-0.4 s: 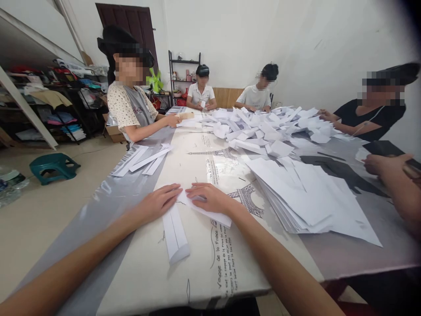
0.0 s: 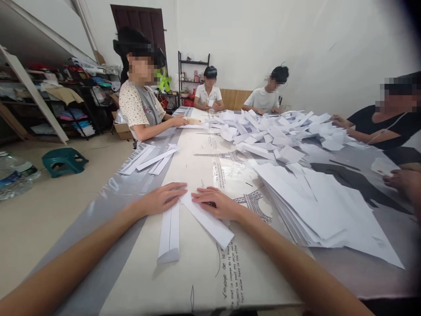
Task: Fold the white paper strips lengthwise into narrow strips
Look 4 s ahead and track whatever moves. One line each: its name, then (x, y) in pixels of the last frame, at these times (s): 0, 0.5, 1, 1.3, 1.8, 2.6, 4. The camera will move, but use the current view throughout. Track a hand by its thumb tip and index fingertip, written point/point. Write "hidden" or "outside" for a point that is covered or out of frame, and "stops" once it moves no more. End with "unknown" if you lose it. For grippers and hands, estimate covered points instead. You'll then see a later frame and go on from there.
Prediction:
left hand: (178, 197)/(188, 193) (192, 199)/(192, 196) (188, 201)/(194, 196) (187, 205)/(201, 202) (187, 206)/(201, 201) (189, 211)/(202, 204) (189, 206)/(189, 209)
right hand: (201, 205)/(189, 203) (202, 209)/(191, 207) (216, 221)/(206, 222) (218, 222)/(207, 219) (226, 230)/(215, 189) (233, 239)/(216, 195) (209, 211)/(214, 220)

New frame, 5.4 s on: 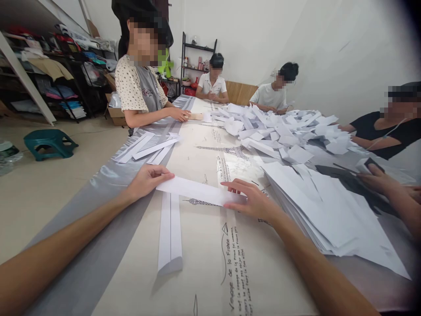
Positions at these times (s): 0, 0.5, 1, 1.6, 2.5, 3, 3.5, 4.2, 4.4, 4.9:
white paper strip: (200, 191) (198, 191) (197, 190) (198, 188) (198, 187) (199, 187) (201, 191) (195, 209) (193, 213) (189, 217)
left hand: (175, 175)/(171, 182) (175, 174)/(172, 180) (178, 184)/(181, 178) (174, 186)/(181, 179) (173, 178)/(174, 180) (173, 174)/(175, 171) (179, 186)/(180, 186) (189, 211)/(187, 211) (194, 214)/(181, 216) (199, 212)/(190, 220)
right hand: (226, 204)/(221, 186) (221, 207)/(216, 191) (219, 207)/(214, 194) (222, 200)/(212, 188) (226, 193)/(221, 196) (227, 188)/(228, 186) (231, 183)/(230, 180) (229, 180)/(230, 171) (228, 179)/(229, 168) (222, 182)/(220, 176)

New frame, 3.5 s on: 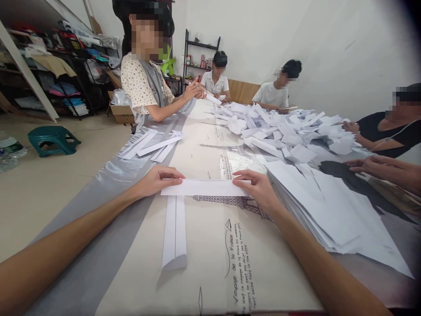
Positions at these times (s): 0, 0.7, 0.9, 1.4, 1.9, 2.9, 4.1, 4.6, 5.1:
white paper strip: (205, 188) (200, 205) (197, 209) (193, 212) (192, 216) (183, 224) (214, 231) stops
left hand: (183, 182)/(184, 182) (194, 206)/(192, 207) (199, 209)/(186, 212) (204, 208)/(195, 215) (206, 204)/(201, 218) (203, 195)/(192, 212) (205, 214)/(206, 191) (206, 217)/(208, 194) (206, 217)/(207, 195)
right hand: (234, 181)/(234, 177) (233, 177)/(233, 168) (232, 176)/(233, 165) (226, 178)/(224, 173) (218, 185)/(217, 188) (225, 180)/(221, 175) (205, 200)/(198, 183) (204, 205)/(198, 186) (203, 206)/(197, 186)

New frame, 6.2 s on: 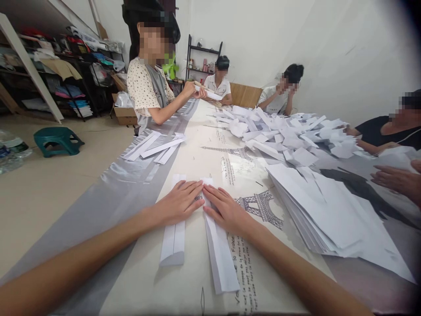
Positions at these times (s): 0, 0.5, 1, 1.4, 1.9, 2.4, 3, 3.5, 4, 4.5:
white paper strip: (216, 232) (216, 231) (215, 233) (214, 233) (212, 233) (212, 230) (213, 228) (212, 223) (211, 215) (207, 211)
left hand: (203, 202)/(207, 186) (206, 207)/(207, 187) (209, 206)/(207, 190) (208, 206)/(209, 188) (205, 205)/(208, 188) (205, 204)/(208, 187) (204, 197)/(202, 188) (198, 193)/(197, 184) (195, 191)/(192, 182) (192, 189)/(190, 185)
right hand: (204, 208)/(201, 189) (211, 203)/(201, 189) (211, 203)/(201, 191) (211, 203)/(200, 192) (210, 203)/(201, 190) (211, 201)/(201, 194) (214, 209)/(202, 202) (208, 213)/(198, 200) (206, 220)/(201, 201) (207, 221)/(198, 212)

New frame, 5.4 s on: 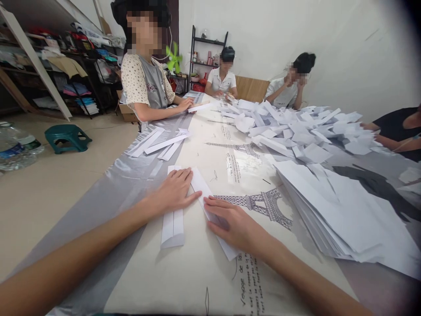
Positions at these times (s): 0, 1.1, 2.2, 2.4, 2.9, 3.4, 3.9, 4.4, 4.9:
right hand: (211, 223)/(202, 214) (234, 226)/(213, 220) (237, 229)/(213, 220) (234, 228)/(214, 224) (232, 223)/(215, 211) (230, 221)/(213, 214) (228, 218)/(212, 210) (232, 224)/(213, 215) (229, 225)/(212, 218)

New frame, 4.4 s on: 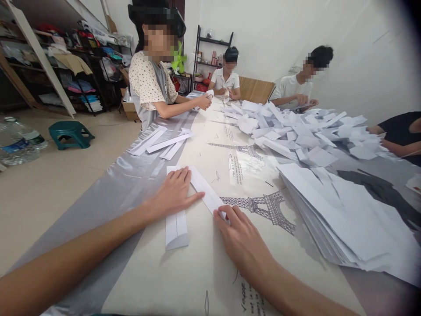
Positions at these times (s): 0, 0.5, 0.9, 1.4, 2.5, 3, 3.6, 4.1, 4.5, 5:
white paper strip: (213, 203) (213, 202) (213, 202) (213, 202) (209, 203) (210, 203) (210, 204) (227, 225) stops
left hand: (204, 193)/(194, 172) (204, 195)/(193, 173) (207, 195)/(193, 173) (206, 196)/(198, 183) (202, 192)/(198, 179) (203, 194)/(198, 177) (204, 192)/(200, 180) (211, 210)/(212, 195) (208, 206)/(208, 190) (208, 206)/(207, 189)
right hand: (233, 226)/(214, 217) (230, 227)/(213, 219) (229, 225)/(215, 221) (227, 228)/(213, 222) (237, 285)/(215, 235) (242, 280)/(217, 247) (249, 274)/(224, 251) (222, 213)/(210, 206) (219, 212)/(206, 205) (221, 211)/(209, 209)

